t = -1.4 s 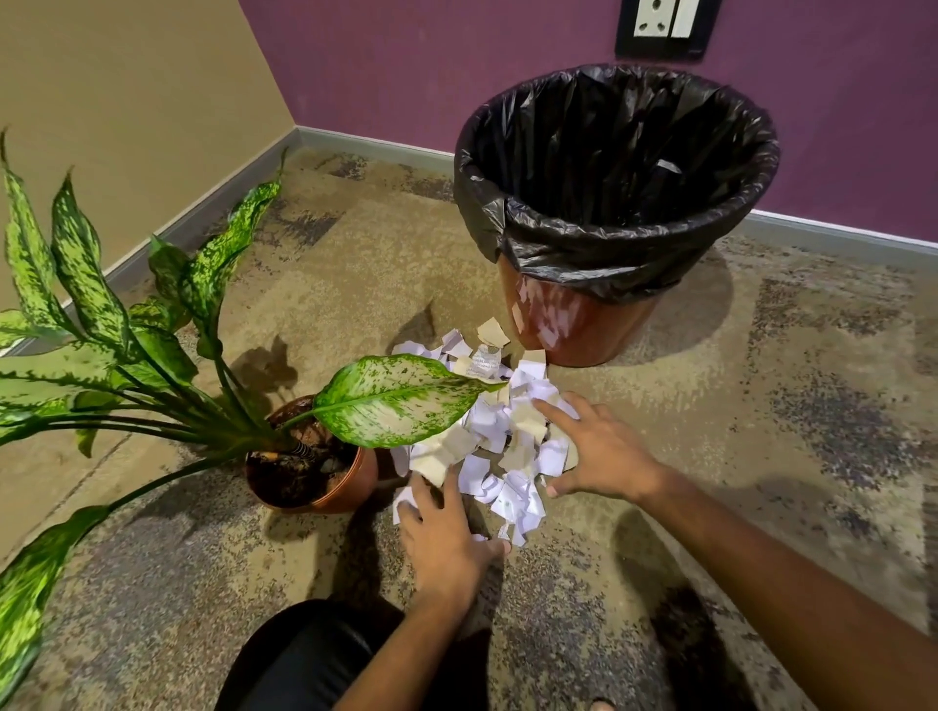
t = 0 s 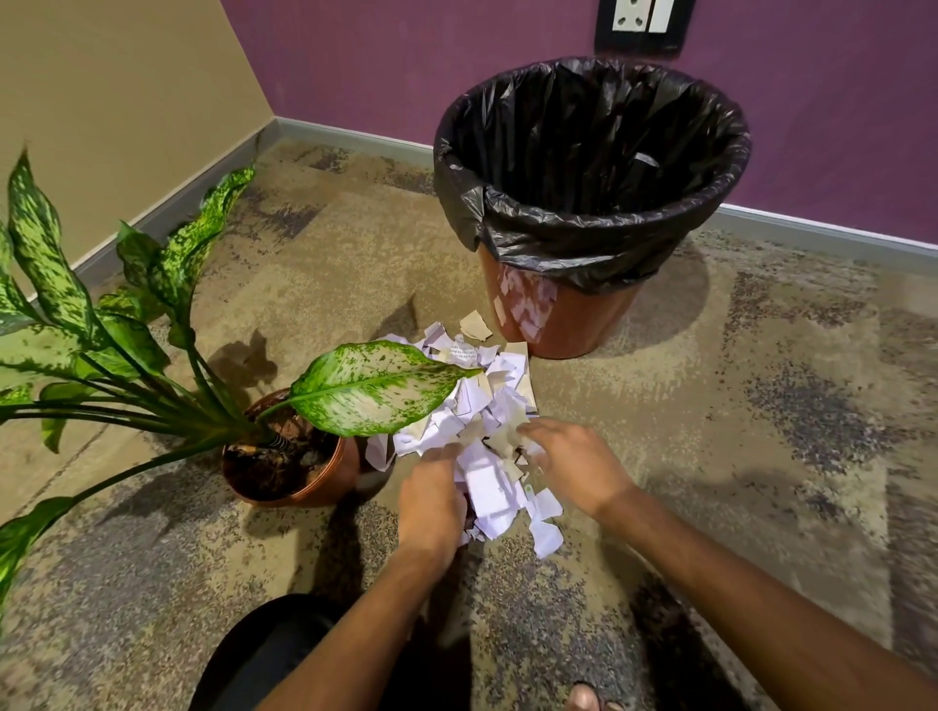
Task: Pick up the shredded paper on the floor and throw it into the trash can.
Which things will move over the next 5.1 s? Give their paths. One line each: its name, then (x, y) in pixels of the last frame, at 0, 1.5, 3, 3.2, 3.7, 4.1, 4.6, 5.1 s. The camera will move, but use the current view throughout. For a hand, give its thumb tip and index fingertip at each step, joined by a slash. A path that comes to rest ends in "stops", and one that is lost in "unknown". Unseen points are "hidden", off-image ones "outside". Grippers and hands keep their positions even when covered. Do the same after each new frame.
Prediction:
pile of torn paper scraps: (476, 432) (516, 469) (479, 424) (473, 405) (466, 412) (499, 443) (551, 494) (556, 507)
left hand: (438, 484)/(460, 443) (576, 181)/(579, 182) (429, 355)/(387, 338) (424, 346)/(382, 334) (442, 375)/(418, 353) unknown
right hand: (547, 455)/(515, 425) (637, 281)/(628, 245) (451, 379)/(448, 335) (439, 377)/(437, 329) (438, 412)/(430, 363) unknown

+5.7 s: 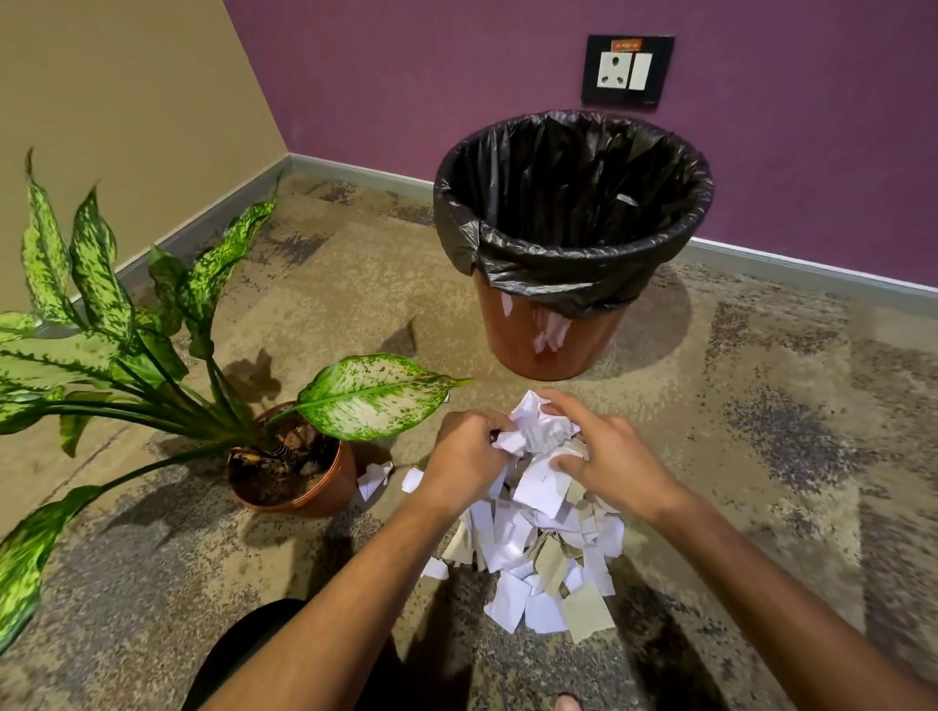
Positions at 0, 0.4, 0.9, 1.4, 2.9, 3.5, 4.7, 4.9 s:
pile of torn paper scraps: (539, 545) (539, 545) (539, 545) (539, 545) (530, 493) (538, 492) stops
handful of paper scraps: (539, 440) (577, 416) (618, 180) (595, 195) hidden hidden hidden hidden
handful of paper scraps: hidden hidden hidden hidden hidden (484, 488) (566, 242) (579, 170)
left hand: (512, 453)/(522, 435) (522, 393)/(533, 394) (553, 169)/(580, 161) (546, 152)/(566, 135) (484, 531)/(495, 497) (483, 482)/(482, 453) (578, 230)/(568, 216) (586, 166)/(577, 151)
right hand: (552, 458)/(536, 389) (604, 398)/(578, 374) (625, 138)/(617, 119) (628, 166)/(603, 123) (556, 507)/(534, 474) (624, 478)/(577, 445) (614, 199)/(580, 136) (647, 210)/(617, 132)

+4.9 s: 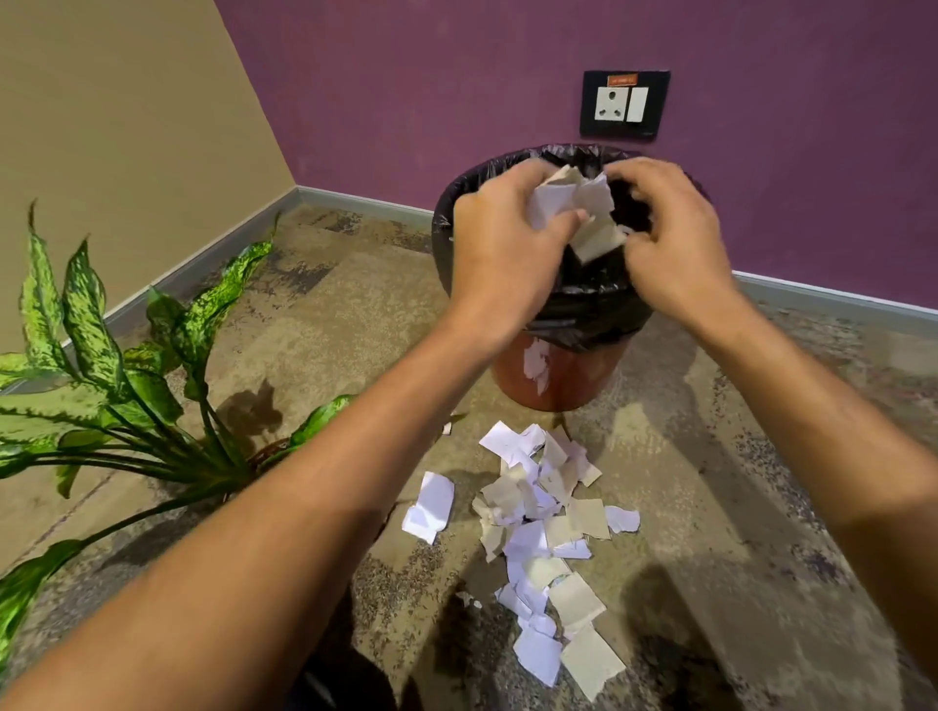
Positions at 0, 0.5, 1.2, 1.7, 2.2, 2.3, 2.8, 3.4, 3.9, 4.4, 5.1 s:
pile of torn paper scraps: (542, 535) (542, 535) (538, 519) (530, 498) (536, 524) (536, 524) (536, 524) (536, 524) (536, 524) (501, 488) (511, 503)
handful of paper scraps: hidden hidden hidden hidden (539, 436) (563, 384) (540, 221) hidden hidden hidden hidden
handful of paper scraps: hidden hidden hidden hidden (605, 384) (619, 297) (590, 253) hidden hidden hidden hidden
left hand: (582, 206)/(573, 191) (606, 306)/(605, 249) (539, 647)/(510, 510) (494, 534)/(505, 512) (535, 457)/(532, 465) (548, 418)/(543, 432) (534, 262)/(528, 262) (594, 274)/(582, 191) (475, 529)/(439, 466) (487, 535)/(431, 469) (483, 507)/(492, 495)
right hand: (647, 245)/(614, 169) (619, 464)/(610, 417) (570, 622)/(549, 497) (570, 526)/(540, 501) (632, 401)/(605, 373) (640, 329)/(618, 298) (632, 227)/(603, 185) (597, 398)/(583, 387) (565, 564)/(554, 453) (532, 549)/(515, 469) (568, 498)/(548, 491)

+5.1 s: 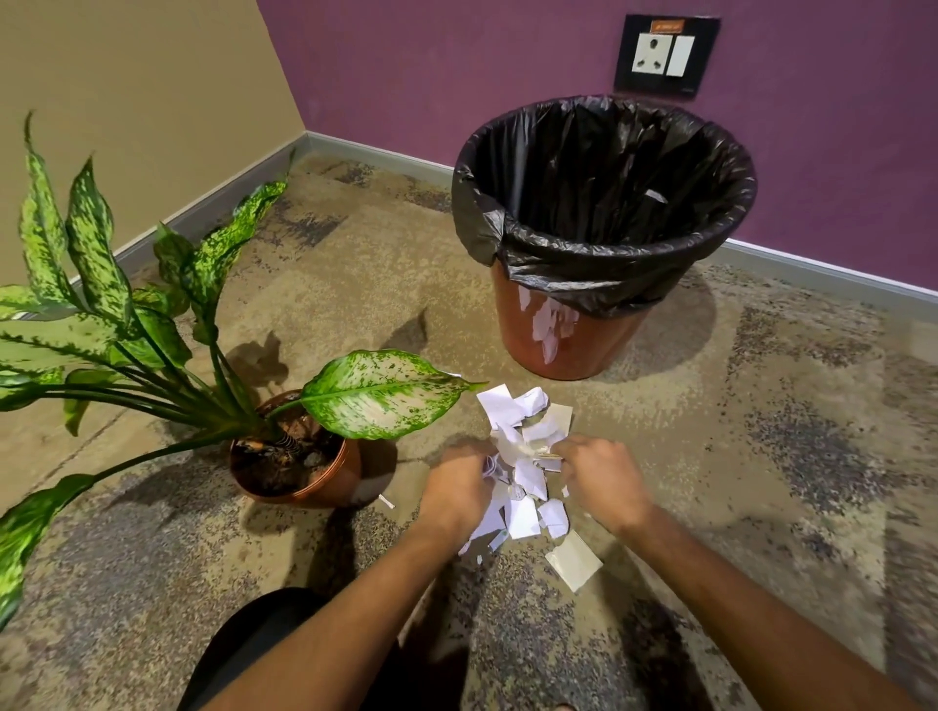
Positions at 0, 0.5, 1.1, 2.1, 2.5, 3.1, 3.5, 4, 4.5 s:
pile of torn paper scraps: (522, 466) (539, 498) (539, 498) (528, 469) (513, 470) (510, 464) (515, 463) (518, 451) (531, 442)
handful of paper scraps: hidden (583, 328) (552, 144) hidden hidden hidden hidden hidden hidden
handful of paper scraps: hidden (610, 346) (610, 210) hidden hidden hidden hidden hidden hidden
handful of paper scraps: hidden hidden hidden hidden hidden hidden hidden (488, 503) (600, 298)
left hand: (488, 470)/(497, 459) (576, 348)/(587, 345) (570, 176)/(570, 163) (535, 551)/(503, 464) (488, 552)/(413, 472) (492, 519)/(487, 462) (473, 510)/(481, 499) (478, 513)/(492, 492) (599, 306)/(603, 259)
right hand: (574, 466)/(553, 458) (623, 347)/(595, 329) (650, 199)/(625, 166) (585, 584)/(553, 458) (538, 540)/(514, 434) (532, 499)/(513, 481) (536, 508)/(529, 483) (534, 505)/(500, 482) (580, 419)/(566, 404)

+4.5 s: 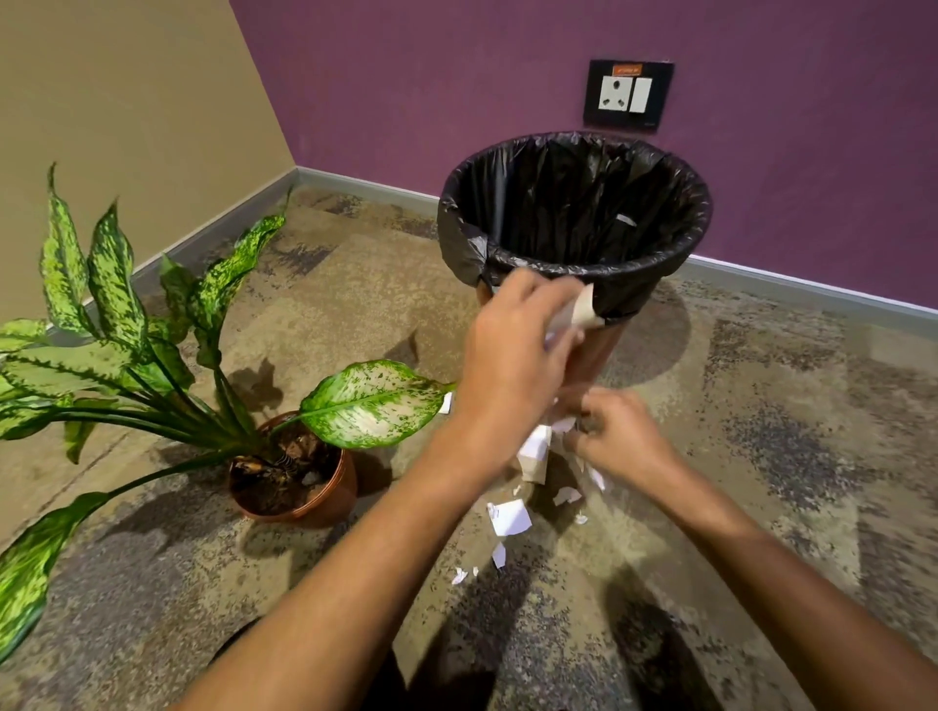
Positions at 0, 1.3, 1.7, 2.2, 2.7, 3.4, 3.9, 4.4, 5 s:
pile of torn paper scraps: (531, 462) (531, 462) (531, 462) (502, 439) (485, 434) (512, 486) (504, 493) (506, 492) (521, 477)
handful of paper scraps: hidden hidden hidden hidden hidden (523, 481) (575, 217) hidden hidden
small white paper scraps: hidden hidden hidden hidden hidden (566, 465) (566, 465) (566, 465) (563, 484)
left hand: (574, 319)/(575, 277) (528, 545)/(517, 473) (502, 569)/(423, 488) (504, 521)/(430, 443) (501, 480)/(453, 407) (480, 501)/(488, 481) (488, 508)/(491, 464) (491, 507)/(508, 479) (510, 469)/(521, 458)
right hand: (565, 426)/(550, 413) (590, 206)/(576, 188) (550, 498)/(555, 446) (517, 503)/(524, 418) (516, 506)/(475, 442) (548, 496)/(535, 494) (607, 216)/(585, 202) (550, 367)/(549, 338) (565, 502)/(547, 477)

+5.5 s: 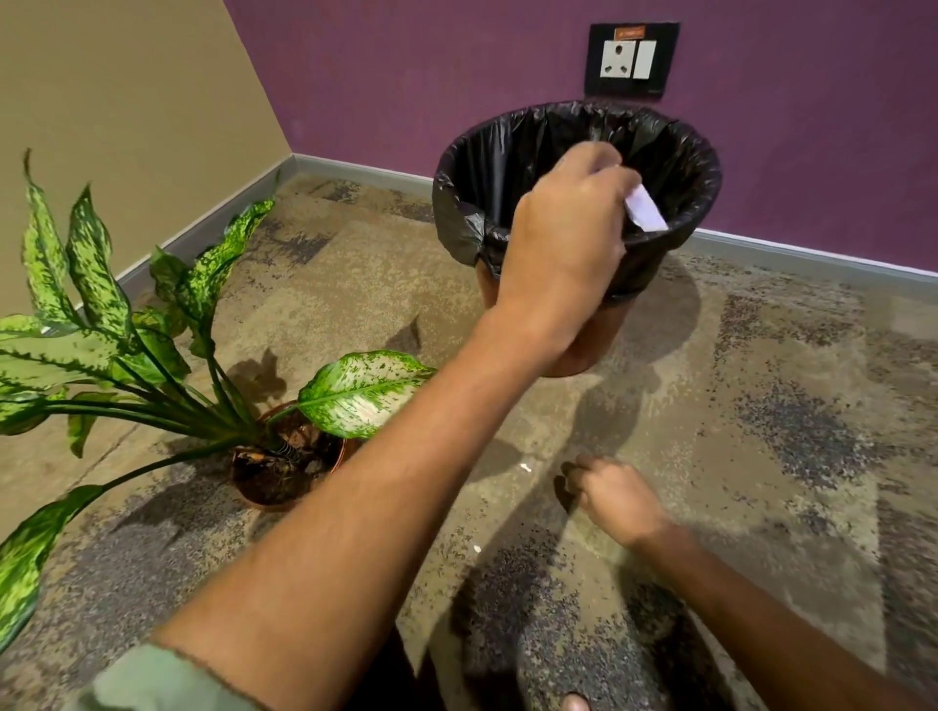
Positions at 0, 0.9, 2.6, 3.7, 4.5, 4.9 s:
small white paper scraps: (581, 396) (612, 185) hidden hidden hidden hidden
tiny white paper scrap: hidden (444, 481) (444, 481) (471, 479) (590, 163) hidden
left hand: (603, 204)/(619, 187) (553, 509)/(572, 451) (421, 443)/(416, 439) (458, 478)/(457, 475) (571, 169)/(581, 178) (610, 225)/(598, 156)
right hand: (580, 486)/(560, 472) (638, 163)/(603, 154) (563, 477)/(524, 431) (560, 486)/(541, 481) (640, 236)/(606, 209) (505, 482)/(496, 437)

